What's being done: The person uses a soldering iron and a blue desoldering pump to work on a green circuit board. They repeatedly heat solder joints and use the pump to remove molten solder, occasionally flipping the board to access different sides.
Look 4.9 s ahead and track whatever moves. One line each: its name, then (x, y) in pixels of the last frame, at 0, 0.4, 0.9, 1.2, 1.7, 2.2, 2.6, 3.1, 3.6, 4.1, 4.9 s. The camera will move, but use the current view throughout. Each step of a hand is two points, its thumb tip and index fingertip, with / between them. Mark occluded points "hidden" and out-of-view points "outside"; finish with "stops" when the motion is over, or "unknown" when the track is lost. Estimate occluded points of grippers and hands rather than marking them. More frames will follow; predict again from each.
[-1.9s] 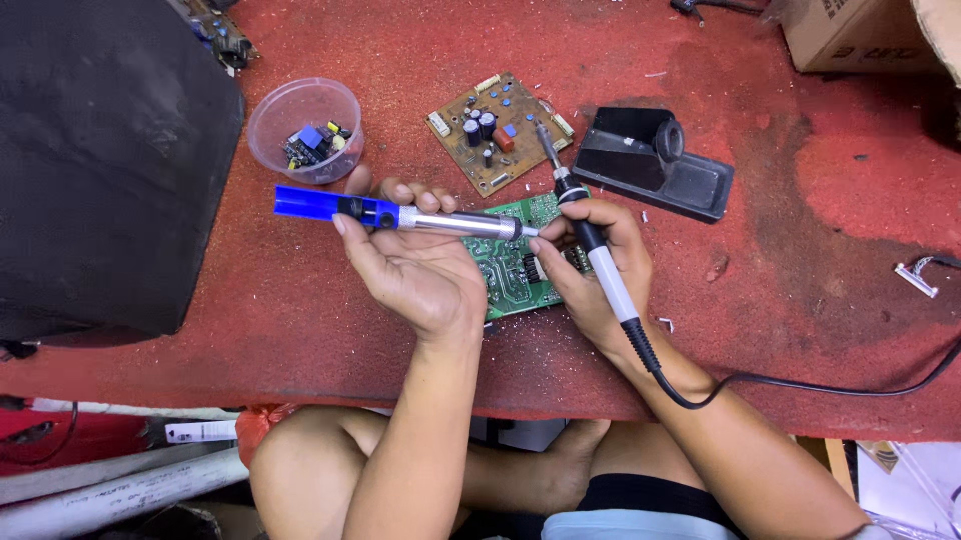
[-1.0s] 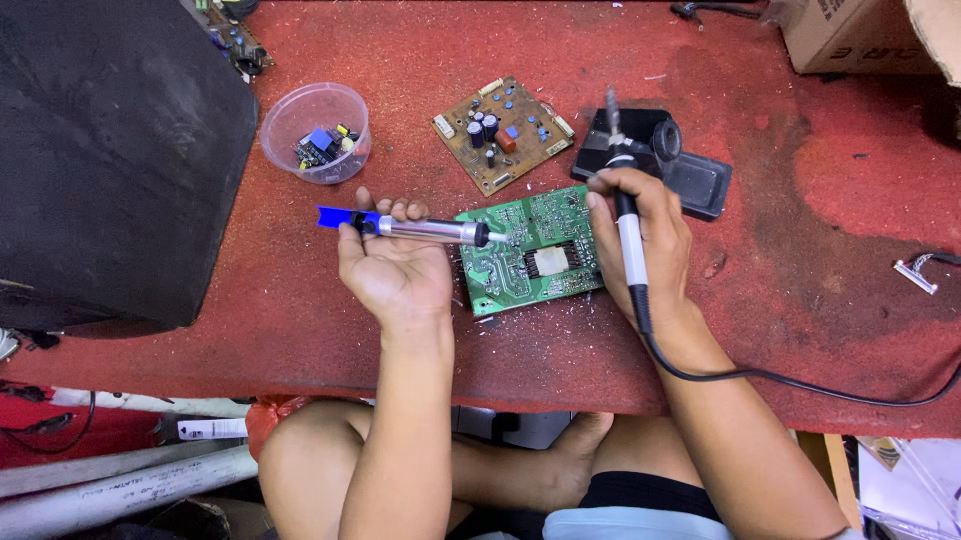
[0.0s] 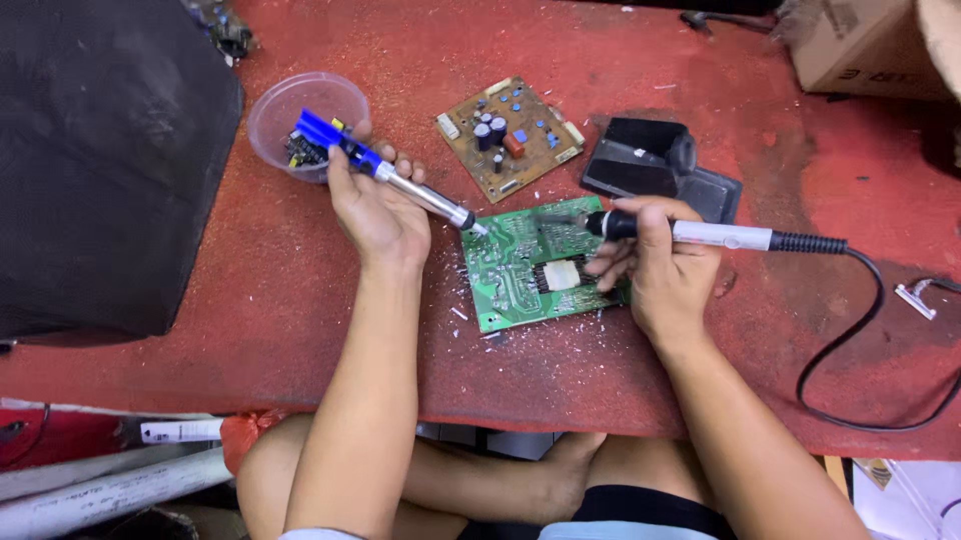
blue desoldering pump: (390, 175) (397, 174) (400, 173) (401, 174) (402, 175) (404, 175) (407, 173) stops
soldering iron: (668, 231) (634, 235) (629, 240) (635, 241) (630, 241) (631, 242) (631, 241) (632, 240) stops
left hand: (336, 149)/(366, 129) (346, 144)/(382, 124) (353, 145)/(389, 124) (354, 147)/(388, 127) (356, 146)/(390, 127) (358, 147)/(392, 127) (360, 150)/(397, 128) (361, 149)/(399, 127) (363, 149)/(401, 127) (363, 149)/(402, 129) (366, 141)/(402, 123)
right hand: (652, 204)/(623, 202) (577, 226)/(586, 222) (580, 228)/(584, 227) (605, 216)/(597, 226) (598, 219)/(593, 232) (601, 218)/(595, 231) stops

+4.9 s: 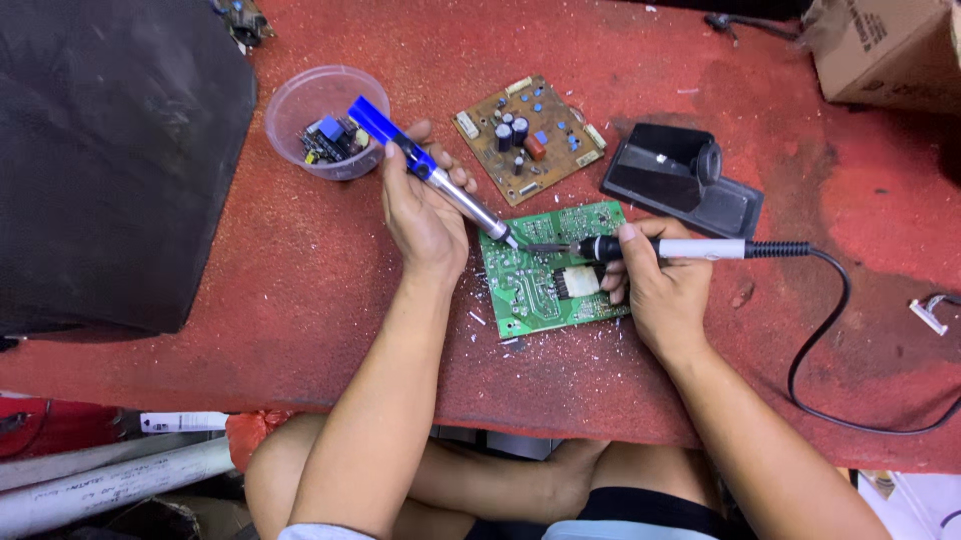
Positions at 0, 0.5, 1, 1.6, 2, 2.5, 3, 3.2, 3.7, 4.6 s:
blue desoldering pump: (434, 175) (427, 170) (427, 170) (427, 171) (432, 171) (434, 172) (457, 161) (495, 163) (401, 170) (386, 161)
soldering iron: (661, 249) (656, 247) (657, 248) (655, 257) (658, 258) (663, 259) (682, 250) (711, 241) (685, 247) (662, 283)
left hand: (393, 146)/(428, 128) (384, 142)/(419, 126) (383, 143)/(418, 126) (385, 146)/(420, 128) (388, 147)/(423, 127) (392, 146)/(426, 128) (440, 156)/(473, 126) (511, 179)/(510, 137) (306, 155)/(399, 132) (371, 148)/(392, 117)
right hand: (626, 227)/(621, 238) (625, 225)/(618, 233) (625, 231)/(618, 238) (619, 237)/(616, 243) (624, 235)/(619, 242) (629, 237)/(621, 244) (652, 224)/(642, 231) (684, 213)/(673, 220) (656, 222)/(648, 229) (609, 271)/(627, 246)

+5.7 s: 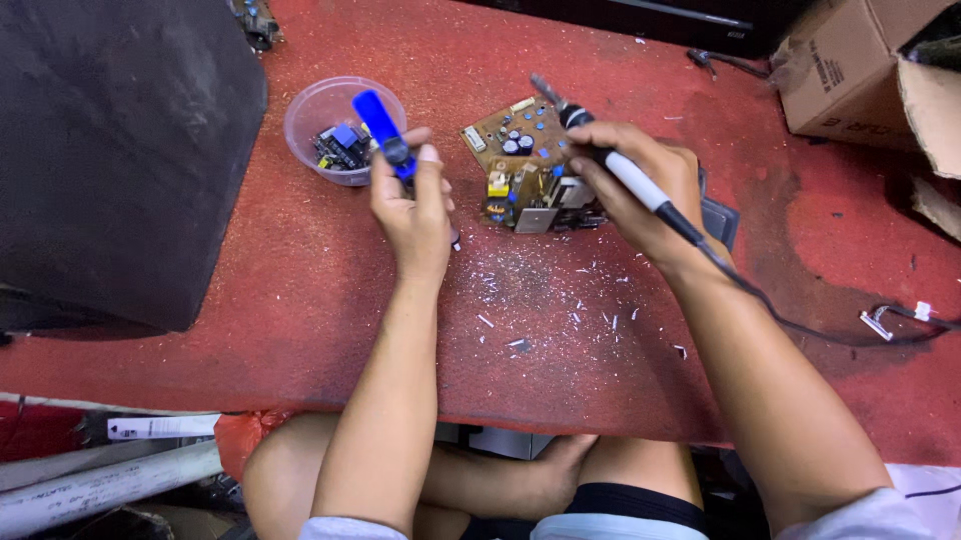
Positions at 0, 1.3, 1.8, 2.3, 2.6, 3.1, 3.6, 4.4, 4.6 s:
blue desoldering pump: (402, 165) (465, 158) (467, 168) (395, 168) (397, 169) (391, 173) (422, 175) (459, 227) (472, 232)
soldering iron: (613, 162) (623, 158) (618, 178) (628, 290) (626, 311) (585, 314) (602, 281) (725, 305) (722, 311)
green circuit board: (544, 198) (548, 191) (543, 193) (558, 253) (568, 263) (555, 263) (553, 256) (565, 261) (565, 261)
left hand: (429, 150)/(423, 136) (517, 176)/(482, 156) (510, 176)/(492, 170) (396, 151)/(422, 151) (397, 152)/(425, 151) (376, 162)/(416, 152) (388, 161)/(438, 143) (400, 211)/(481, 198) (434, 218)/(490, 202)
right hand: (569, 161)/(571, 139) (588, 163)/(584, 130) (566, 183)/(589, 144) (579, 279)/(596, 255) (582, 298)/(599, 279) (556, 310)/(558, 288) (557, 309)/(578, 254) (731, 289)/(688, 274) (693, 289)/(688, 288)

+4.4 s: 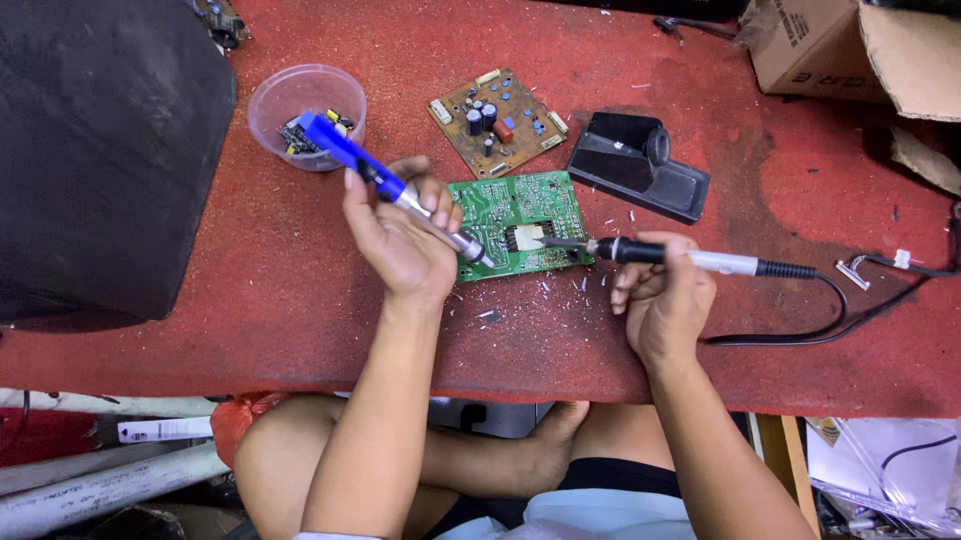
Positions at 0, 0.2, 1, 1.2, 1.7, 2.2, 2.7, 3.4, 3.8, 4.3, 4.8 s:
blue desoldering pump: (401, 193) (419, 199) (422, 200) (422, 200) (426, 202) (430, 202) (434, 202) (445, 202) (507, 208) (399, 228) (406, 234)
soldering iron: (679, 258) (676, 265) (649, 263) (649, 263) (646, 270) (642, 284) (640, 289) (639, 289) (687, 279) (658, 279) (645, 277)
left hand: (340, 179)/(421, 163) (378, 186)/(434, 169) (387, 191)/(440, 173) (388, 190)/(442, 174) (395, 191)/(446, 176) (400, 192)/(451, 176) (402, 193)/(453, 178) (424, 199)/(473, 182) (518, 229)/(530, 201) (318, 229)/(416, 232) (319, 212)/(412, 250)
right hand: (683, 241)/(643, 231) (646, 244)/(644, 245) (627, 246)/(615, 252) (626, 247)/(614, 252) (623, 255)/(612, 257) (612, 265)/(605, 267) (609, 272)/(601, 272) (608, 274)/(600, 271) (669, 258)/(655, 257) (631, 261)/(620, 259) (616, 262)/(607, 258)

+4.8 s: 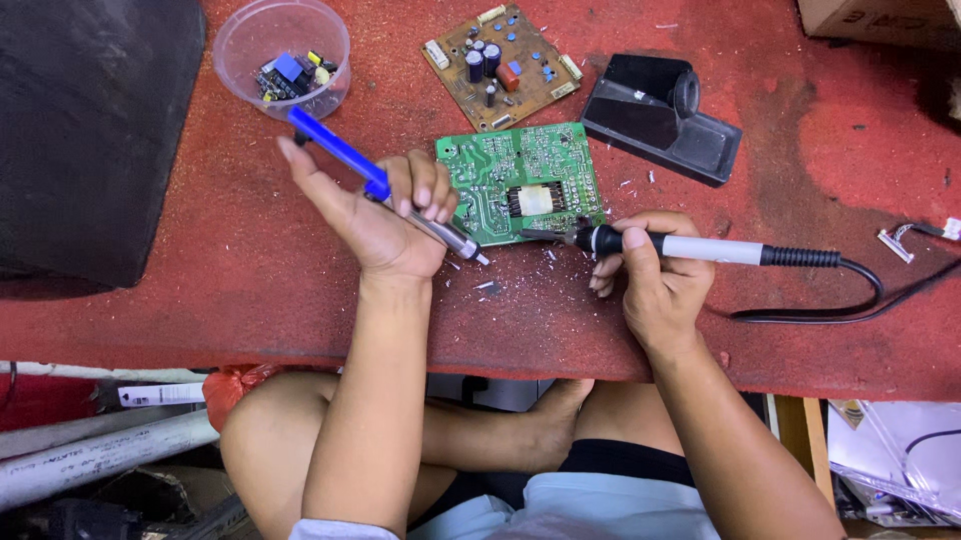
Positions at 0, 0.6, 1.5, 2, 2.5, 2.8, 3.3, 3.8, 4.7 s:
blue desoldering pump: (387, 192) (405, 169) (395, 172) (399, 166) (401, 167) (401, 167) (404, 166) (408, 168) (432, 163)
soldering iron: (668, 246) (674, 244) (663, 248) (662, 250) (650, 259) (658, 258) (658, 260) (657, 259) (693, 241)
left hand: (281, 164)/(395, 211) (346, 149)/(422, 128) (335, 144)/(376, 108) (351, 143)/(392, 112) (354, 145)/(393, 115) (353, 145)/(392, 115) (358, 144)/(394, 115) (363, 149)/(402, 117) (410, 155)/(443, 116)
right hand: (634, 228)/(624, 223) (643, 226)/(632, 221) (630, 231)/(620, 226) (628, 233)/(618, 228) (610, 246)/(601, 238) (623, 243)/(613, 236) (622, 245)/(613, 239) (621, 244)/(611, 239) (671, 221)/(652, 217)

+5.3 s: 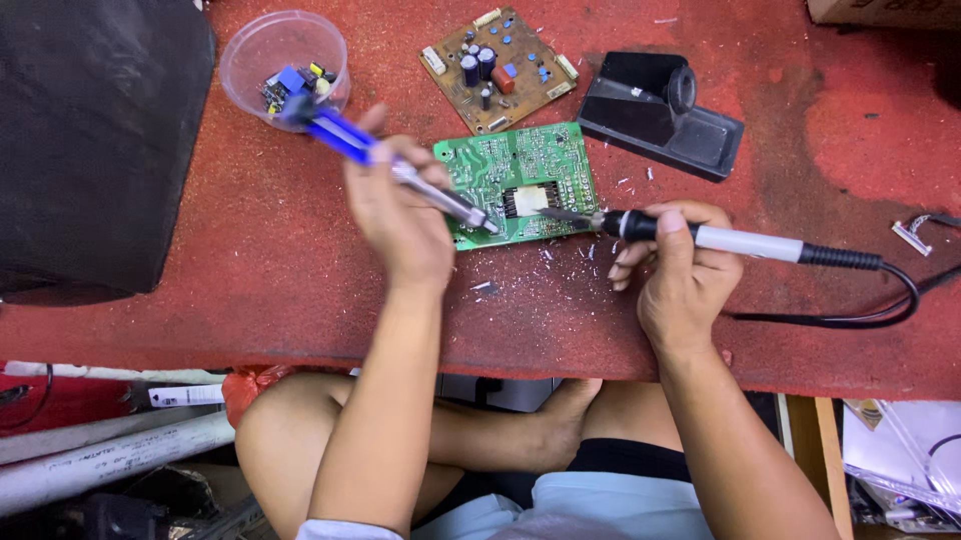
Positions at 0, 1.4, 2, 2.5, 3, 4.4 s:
blue desoldering pump: (393, 165) (381, 182) (433, 242) (413, 181) (407, 182) (382, 254)
soldering iron: (698, 237) (667, 242) (647, 259) (707, 247) (548, 163) (580, 226)
green circuit board: (517, 186) (517, 186) (516, 186) (516, 161) (490, 163) (500, 183)
left hand: (378, 144)/(378, 118) (353, 139)/(373, 115) (479, 259)/(476, 227) (470, 161)/(453, 166) (460, 150)/(445, 159) (376, 195)/(397, 209)
right hand: (676, 213)/(659, 210) (638, 223)/(622, 220) (604, 234)/(621, 215) (686, 219)/(700, 205) (508, 154)/(512, 119) (535, 197)/(544, 193)

